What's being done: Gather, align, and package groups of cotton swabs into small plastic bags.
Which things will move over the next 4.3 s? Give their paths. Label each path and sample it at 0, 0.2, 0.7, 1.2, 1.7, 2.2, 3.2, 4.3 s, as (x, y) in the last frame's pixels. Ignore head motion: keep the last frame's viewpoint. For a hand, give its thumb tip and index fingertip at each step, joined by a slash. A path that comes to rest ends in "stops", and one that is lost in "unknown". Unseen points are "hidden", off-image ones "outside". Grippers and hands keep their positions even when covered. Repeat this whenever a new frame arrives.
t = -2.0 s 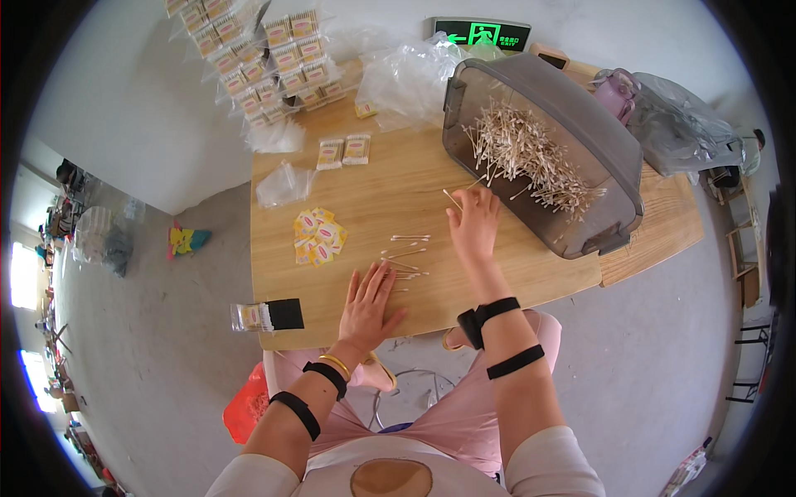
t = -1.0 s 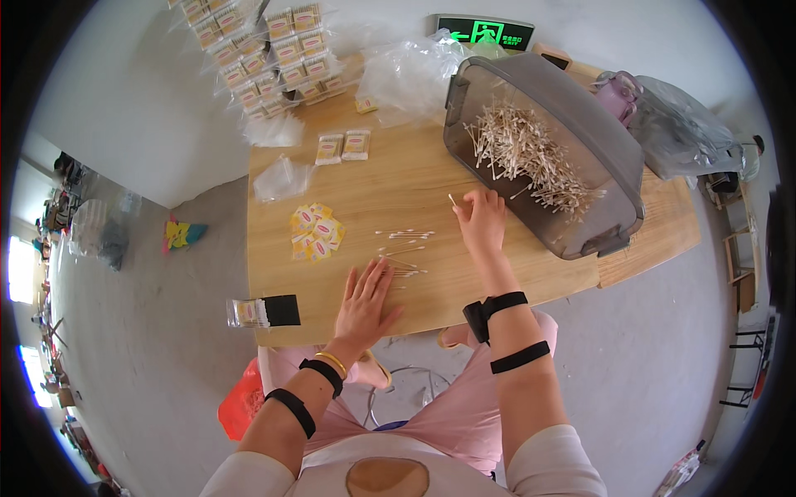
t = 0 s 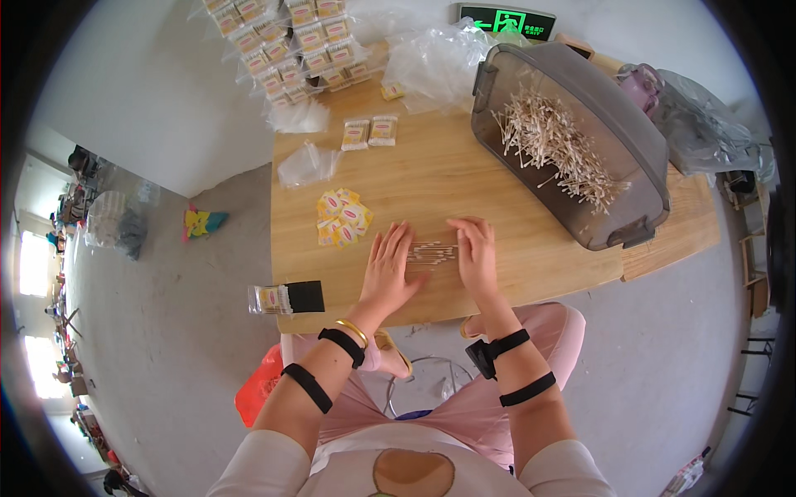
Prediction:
group of cotton swabs: (432, 253) (432, 255) (421, 254) (416, 252) (416, 258) (417, 263) (417, 243) (418, 244)
left hand: (423, 273)/(412, 229) (427, 271)/(413, 231) (427, 279)/(415, 236) (419, 272)/(392, 223) (424, 278)/(401, 236) (432, 290)/(414, 244) (440, 261)/(412, 212) (432, 274)/(416, 228)
right hand: (459, 232)/(450, 224) (468, 229)/(459, 218) (469, 223)/(460, 212) (469, 227)/(458, 215) (440, 232)/(430, 220) (462, 232)/(450, 223) (459, 234)/(449, 226) (456, 234)/(446, 230)

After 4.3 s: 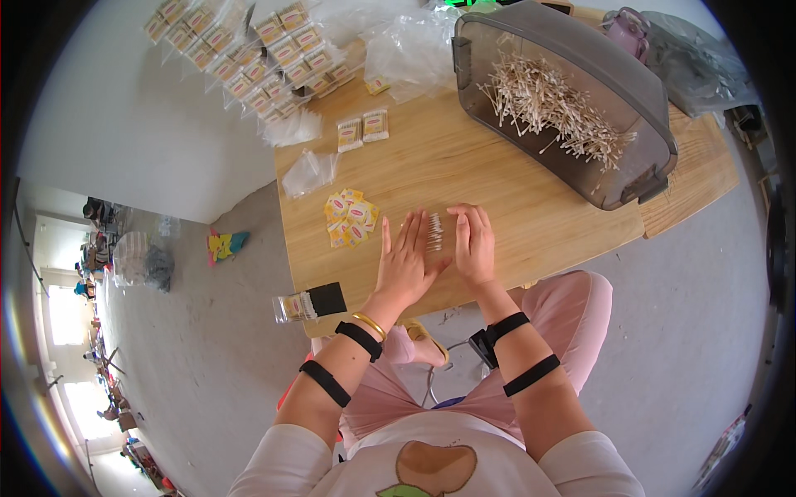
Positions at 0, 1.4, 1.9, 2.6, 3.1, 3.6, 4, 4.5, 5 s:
single cotton swab: hidden hidden hidden hidden hidden hidden (420, 283) (418, 355) (353, 403)
left hand: (448, 259)/(424, 215) (394, 262)/(376, 232) (397, 263)/(381, 235) (399, 264)/(384, 236) (398, 262)/(384, 236) (397, 258)/(385, 234) (417, 289)/(412, 287) (400, 360)/(398, 358) (344, 415)/(339, 410)
right hand: (463, 215)/(453, 212) (434, 264)/(429, 237) (438, 264)/(429, 250) (437, 263)/(429, 242) (436, 244)/(430, 237) (435, 234)/(434, 234) (429, 286)/(425, 280) (438, 358)/(438, 354) (418, 403)/(412, 389)

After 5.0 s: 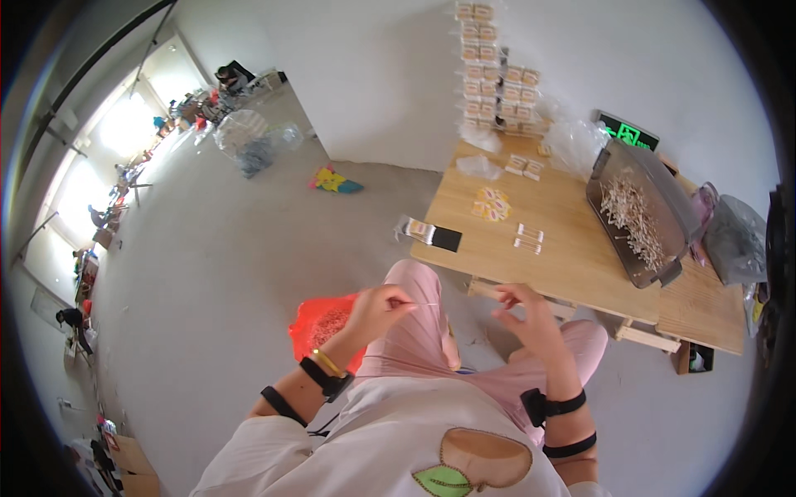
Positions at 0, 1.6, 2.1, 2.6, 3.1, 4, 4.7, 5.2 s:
left hand: (410, 309)/(405, 307) (492, 259)/(493, 253) stops
right hand: (495, 309)/(498, 296) (617, 247)/(619, 242) (525, 248)/(526, 246) (531, 258)/(531, 255) (528, 263)/(524, 256) (532, 250)/(528, 243) (534, 247)/(530, 240) (535, 245)/(531, 239)

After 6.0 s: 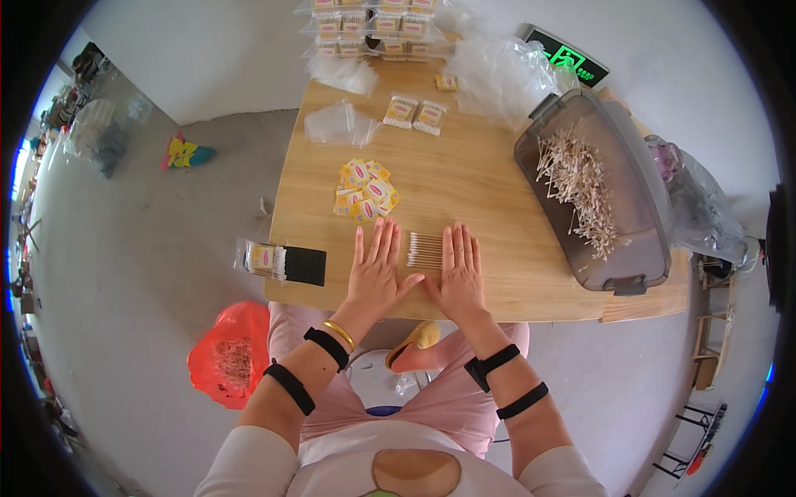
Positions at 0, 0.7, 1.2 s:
group of cotton swabs: (427, 251) (419, 252) (382, 261)
left hand: (422, 277)/(394, 226) (429, 278)/(409, 228) (238, 252)/(219, 238)
right hand: (423, 275)/(449, 228) (408, 272)/(433, 229) (374, 284)/(390, 238)

